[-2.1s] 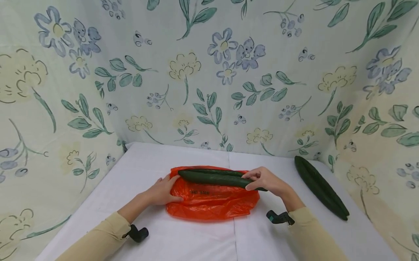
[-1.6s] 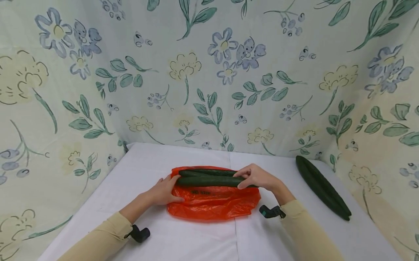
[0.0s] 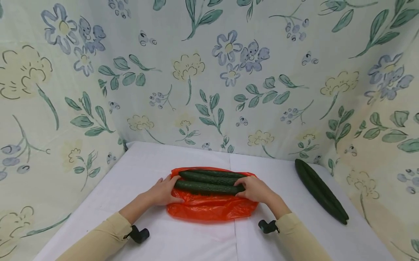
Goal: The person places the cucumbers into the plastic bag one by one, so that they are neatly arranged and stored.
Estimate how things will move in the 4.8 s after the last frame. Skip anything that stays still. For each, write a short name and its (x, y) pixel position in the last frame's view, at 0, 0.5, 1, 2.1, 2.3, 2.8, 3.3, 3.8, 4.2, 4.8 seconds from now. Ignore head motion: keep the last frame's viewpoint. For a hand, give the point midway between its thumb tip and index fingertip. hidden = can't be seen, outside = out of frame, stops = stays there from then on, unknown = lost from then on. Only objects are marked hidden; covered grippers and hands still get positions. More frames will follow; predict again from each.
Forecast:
right hand: (238, 193) (247, 194) (248, 195) (253, 194) (253, 192) (254, 190) (258, 188) (275, 185) (295, 185) (316, 190)

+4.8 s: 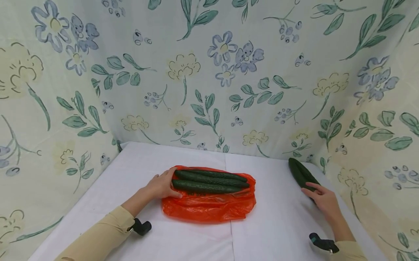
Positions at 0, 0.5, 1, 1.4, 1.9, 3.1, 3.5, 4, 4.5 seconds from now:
dark green cucumber: (306, 186) (306, 186) (306, 186) (310, 191) (309, 193) (307, 193) (305, 193) (301, 189) (289, 184)
right hand: (309, 187) (321, 193) (326, 201) (329, 204) (326, 204) (321, 205) (321, 204) (316, 199) (305, 194)

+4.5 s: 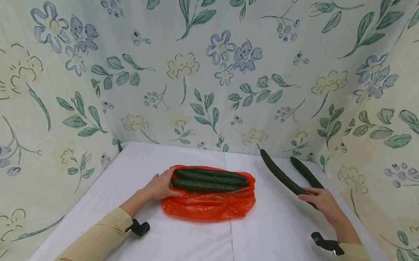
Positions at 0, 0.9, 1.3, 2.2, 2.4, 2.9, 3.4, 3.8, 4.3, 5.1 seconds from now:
dark green cucumber: (287, 182) (244, 172) (225, 171) (217, 172) stops
right hand: (304, 192) (264, 181) (247, 179) (239, 176) (238, 175) (232, 175) (231, 175) (230, 174) (232, 172) (262, 170)

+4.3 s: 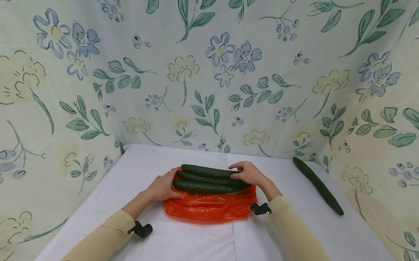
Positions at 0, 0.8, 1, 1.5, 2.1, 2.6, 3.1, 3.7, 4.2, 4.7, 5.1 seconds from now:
right hand: (233, 173) (263, 171) (271, 171) (296, 173) (323, 183) (334, 189) (336, 192) stops

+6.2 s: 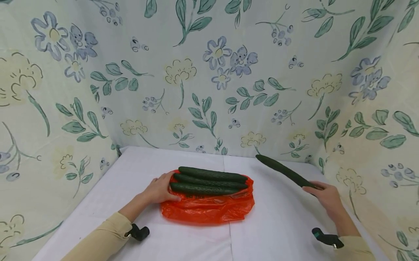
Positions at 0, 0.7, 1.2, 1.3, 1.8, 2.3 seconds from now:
dark green cucumber: (292, 175) (270, 170) (247, 171) (243, 172) (223, 177) (211, 181)
right hand: (310, 186) (291, 180) (269, 179) (264, 179) (243, 181) (230, 182)

